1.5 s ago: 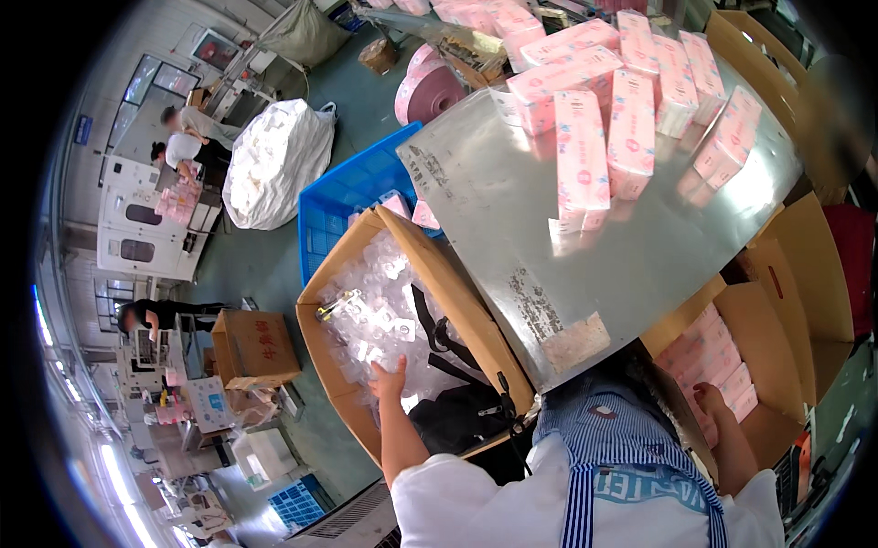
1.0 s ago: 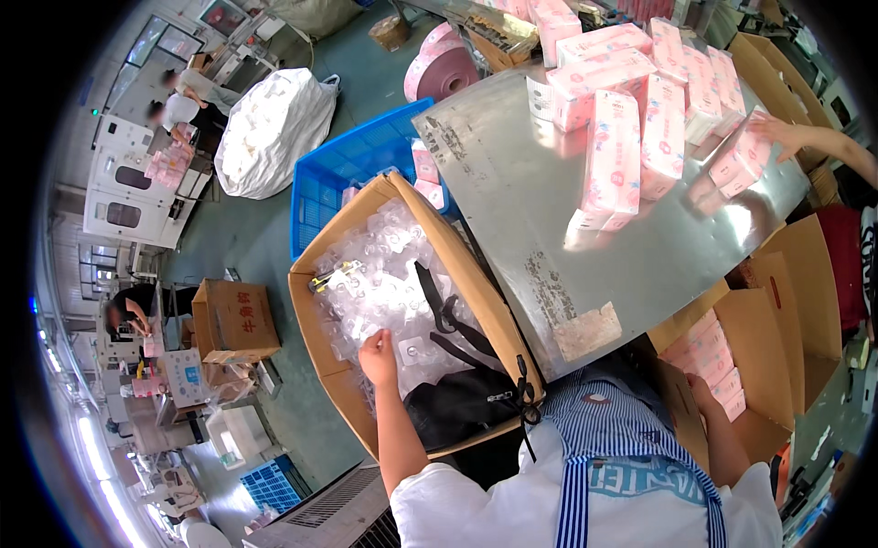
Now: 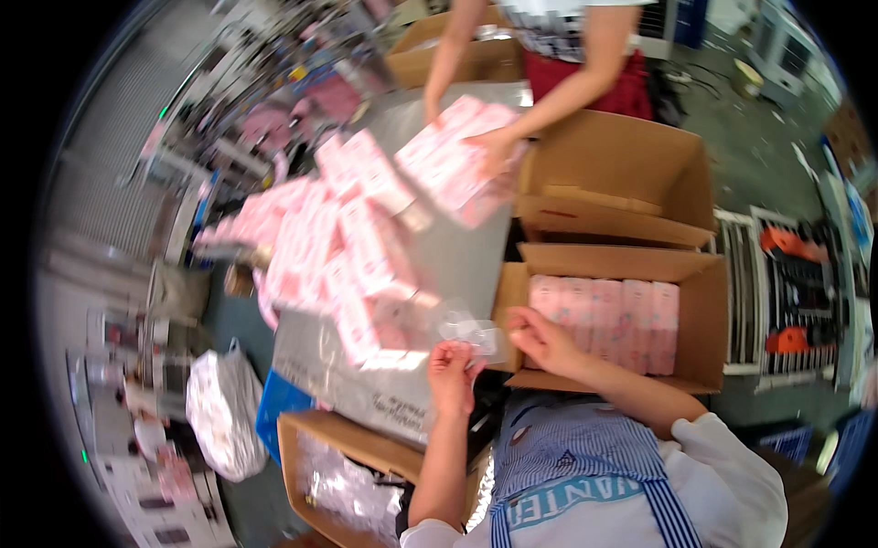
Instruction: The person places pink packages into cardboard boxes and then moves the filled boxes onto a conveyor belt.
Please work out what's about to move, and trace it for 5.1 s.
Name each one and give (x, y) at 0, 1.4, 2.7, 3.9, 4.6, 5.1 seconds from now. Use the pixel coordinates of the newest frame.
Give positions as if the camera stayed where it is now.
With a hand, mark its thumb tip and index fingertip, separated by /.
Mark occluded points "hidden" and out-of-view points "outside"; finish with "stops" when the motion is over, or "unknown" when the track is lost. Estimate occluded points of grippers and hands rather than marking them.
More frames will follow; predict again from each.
pair of pink tissue packages: (373, 285) (373, 285) (392, 293) (596, 314) (552, 325) (548, 315)
three pink tissue packages: hidden (329, 253) (329, 253) (329, 253) (329, 253) (358, 279)
small clear plastic pieces: (466, 333) (622, 317) hidden hidden hidden hidden
left hand: (463, 347)/(458, 346) (362, 454)/(362, 470) (362, 291)/(344, 280) (550, 326)/(540, 298) (467, 325)/(468, 305) (327, 264)/(299, 266)
right hand: (514, 336)/(511, 322) (617, 316)/(622, 317) (541, 326)/(542, 314) (633, 324)/(635, 305) (552, 349)/(551, 316) (501, 309)/(496, 294)

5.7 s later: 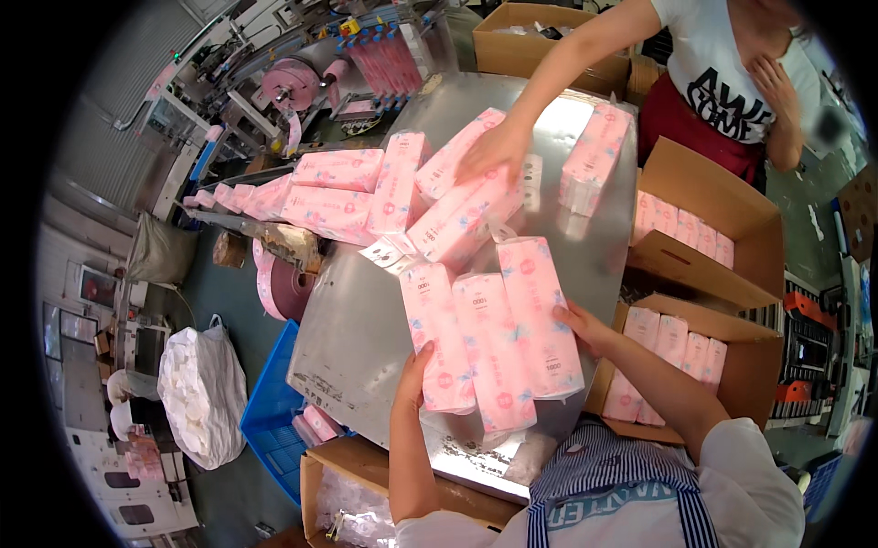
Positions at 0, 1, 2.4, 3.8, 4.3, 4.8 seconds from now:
cardboard box of pink packages: (679, 373) (679, 373) (731, 373) (775, 344) (807, 337) (819, 344)
three pink tissue packages: (491, 336) (711, 391) (724, 373) hidden hidden hidden
left hand: (431, 346)/(433, 340) (684, 379)/(668, 379) (688, 395)/(689, 367) (742, 355)/(723, 339) (775, 337)/(764, 317) (623, 403)/(622, 408)
right hand: (551, 311)/(545, 293) (753, 395)/(741, 392) (734, 443)/(741, 406) (805, 335)/(807, 334) (792, 360)/(804, 355) (792, 368)/(797, 359)

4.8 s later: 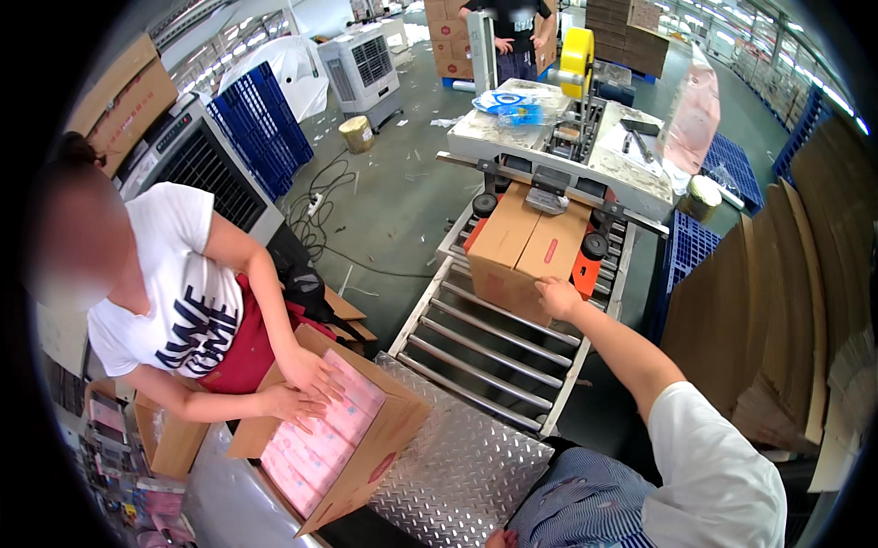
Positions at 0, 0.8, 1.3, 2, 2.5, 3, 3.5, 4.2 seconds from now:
cardboard box of pink packages: (528, 249) (790, 333) hidden hidden hidden hidden hidden hidden
empty cardboard box: hidden hidden hidden (757, 513) (446, 524) (454, 500) (454, 513) (446, 516)
left hand: (494, 523)/(500, 525) (549, 476)/(551, 477) (543, 504)/(544, 506) outside outside outside outside/(441, 533) outside

